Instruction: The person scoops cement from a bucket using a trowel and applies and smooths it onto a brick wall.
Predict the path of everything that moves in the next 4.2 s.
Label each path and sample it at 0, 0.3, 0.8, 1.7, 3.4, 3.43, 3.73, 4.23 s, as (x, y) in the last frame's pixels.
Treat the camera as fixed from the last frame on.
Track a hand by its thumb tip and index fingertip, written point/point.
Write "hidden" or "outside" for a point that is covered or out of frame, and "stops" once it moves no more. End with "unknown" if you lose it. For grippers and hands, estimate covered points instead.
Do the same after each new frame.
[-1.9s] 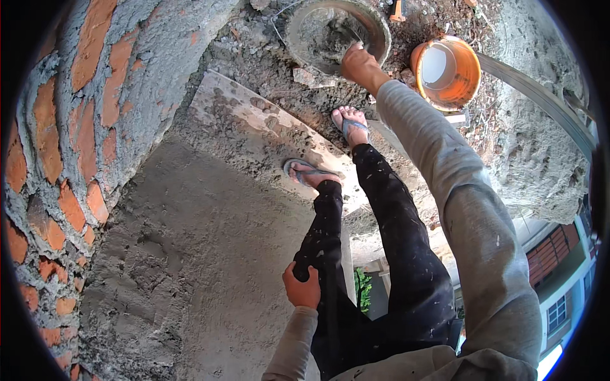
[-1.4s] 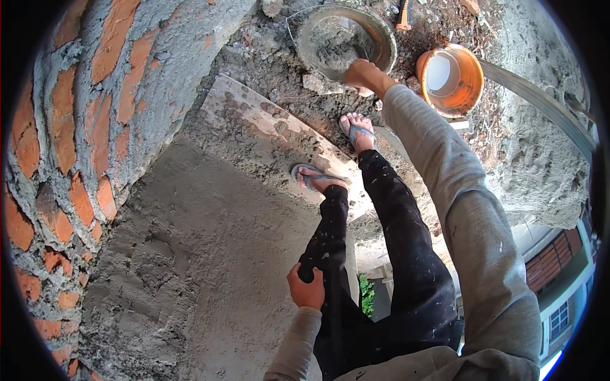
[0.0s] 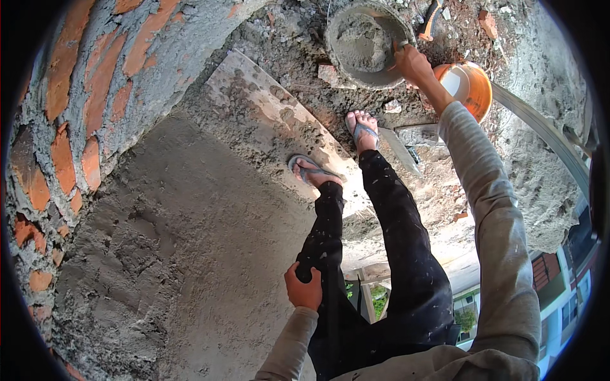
metal trowel: (389, 50) (370, 56) (381, 53) (363, 68) (362, 62) (363, 62) (399, 56) (127, 376)
right hand: (397, 49)/(407, 49) (379, 80)/(381, 75) (390, 74)/(391, 75) (385, 76)/(381, 87) (373, 70)/(376, 77) (375, 70)/(378, 78) (412, 82)/(405, 96) outside

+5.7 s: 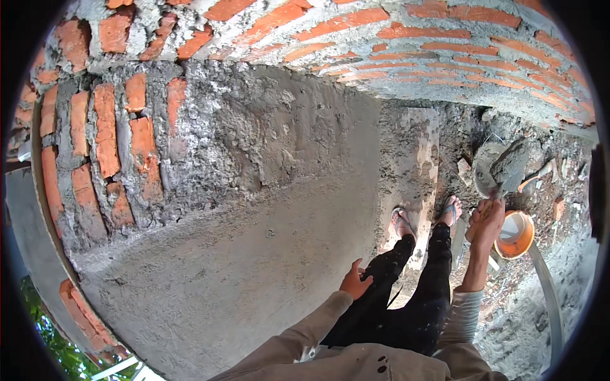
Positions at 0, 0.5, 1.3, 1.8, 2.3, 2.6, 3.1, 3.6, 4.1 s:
metal trowel: (506, 174) (171, 270) (485, 178) (486, 177) (501, 196) (257, 138) (399, 308) (373, 313) (415, 272)
gray cement-coated bucket: (494, 170) (494, 170) (495, 166) (485, 168) (400, 234) (356, 317) (329, 352) (341, 377) (372, 380)
left hand: (372, 277)/(359, 259) (373, 285)/(364, 265) (476, 177)/(471, 169) (455, 188)/(457, 181) (384, 248)/(383, 232) (353, 295)/(355, 279) (342, 306)/(348, 293) (352, 308)/(355, 291) (366, 304)/(366, 278)
right hand: (497, 198)/(488, 190) (204, 308)/(203, 287) (488, 192)/(487, 192) (492, 196)/(487, 202) (479, 222)/(468, 208) (253, 176)/(270, 153) (400, 329)/(410, 318) (386, 340)/(397, 336) (423, 297)/(429, 286)

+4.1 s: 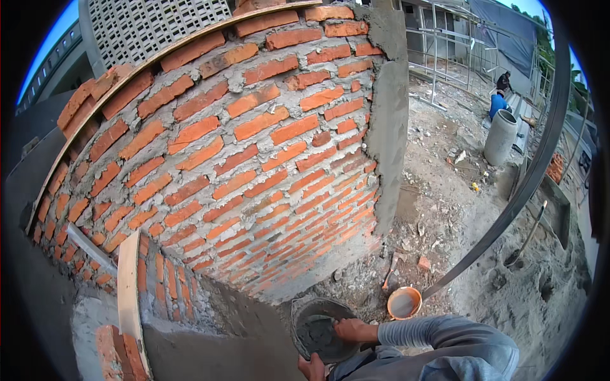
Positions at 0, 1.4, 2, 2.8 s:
metal trowel: (326, 327) (315, 340) (333, 330) (314, 340)
gray cement-coated bucket: (325, 330) (316, 333) (324, 336) (310, 342)
left hand: (316, 351)/(309, 346) (308, 358)/(300, 349) (309, 361)/(295, 348) (304, 363)/(299, 356)
right hand: (341, 333)/(340, 329) (332, 344)/(338, 346) (348, 340)/(347, 334) (333, 345)/(332, 349)

